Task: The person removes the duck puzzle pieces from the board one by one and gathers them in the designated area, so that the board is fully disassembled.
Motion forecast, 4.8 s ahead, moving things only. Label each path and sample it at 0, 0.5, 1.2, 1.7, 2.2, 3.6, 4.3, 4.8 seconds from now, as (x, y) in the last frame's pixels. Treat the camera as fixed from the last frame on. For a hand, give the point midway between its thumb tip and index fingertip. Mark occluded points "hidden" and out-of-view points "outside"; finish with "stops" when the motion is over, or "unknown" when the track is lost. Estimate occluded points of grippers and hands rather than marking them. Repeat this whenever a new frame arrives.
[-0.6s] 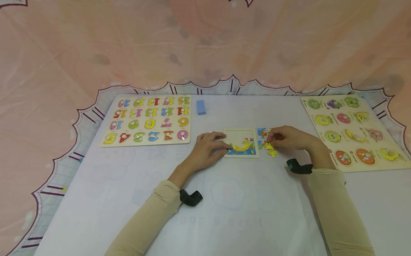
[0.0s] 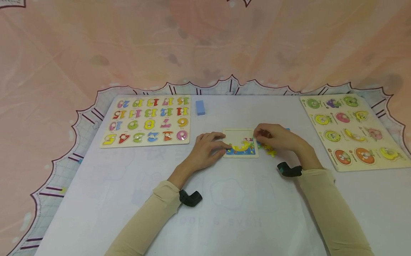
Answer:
pink and yellow puzzle piece: (249, 141) (248, 140) (249, 141) (249, 141) (248, 141) (258, 139) (277, 139) (285, 142)
right hand: (251, 138) (245, 138) (243, 141) (243, 142) (244, 140) (254, 133) (274, 134) (282, 138)

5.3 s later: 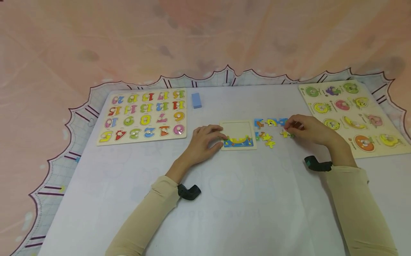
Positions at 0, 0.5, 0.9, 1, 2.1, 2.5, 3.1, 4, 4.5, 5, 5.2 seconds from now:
blue and green corner puzzle piece: (228, 144) (228, 144) (228, 144) (228, 144) (228, 142) (228, 142) (228, 142) (239, 142) (253, 145) (260, 153) (261, 155)
right hand: (283, 129) (280, 128) (265, 129) (262, 129) (226, 138) (225, 140) (225, 139) (237, 137) (249, 140) (256, 147) (256, 149)

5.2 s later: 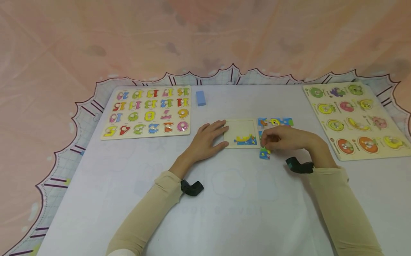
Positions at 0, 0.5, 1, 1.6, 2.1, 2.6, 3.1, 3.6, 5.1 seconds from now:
yellow and blue edge puzzle piece: (243, 140) (243, 140) (242, 141) (242, 140) (242, 141) (243, 140) (248, 141) (255, 139) (279, 149)
right hand: (260, 147) (245, 139) (239, 141) (240, 141) (240, 140) (241, 141) (245, 138) (253, 138) (275, 147)

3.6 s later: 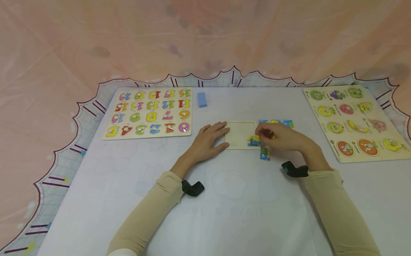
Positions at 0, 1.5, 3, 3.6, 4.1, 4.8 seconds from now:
yellow and blue edge puzzle piece: (256, 141) (280, 150) stops
right hand: (254, 139) (275, 149) (250, 139) (250, 140) (250, 139) (250, 137)

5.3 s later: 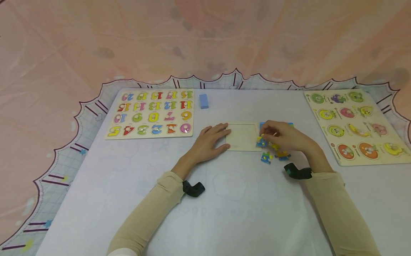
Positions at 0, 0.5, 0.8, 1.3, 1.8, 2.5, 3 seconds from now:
blue corner puzzle piece with yellow tip: (261, 142) (268, 144) (274, 146) (282, 149) (289, 151) (297, 152) (299, 152)
right hand: (257, 136) (263, 138) (267, 139) (274, 143) (281, 145) (290, 146) (292, 146)

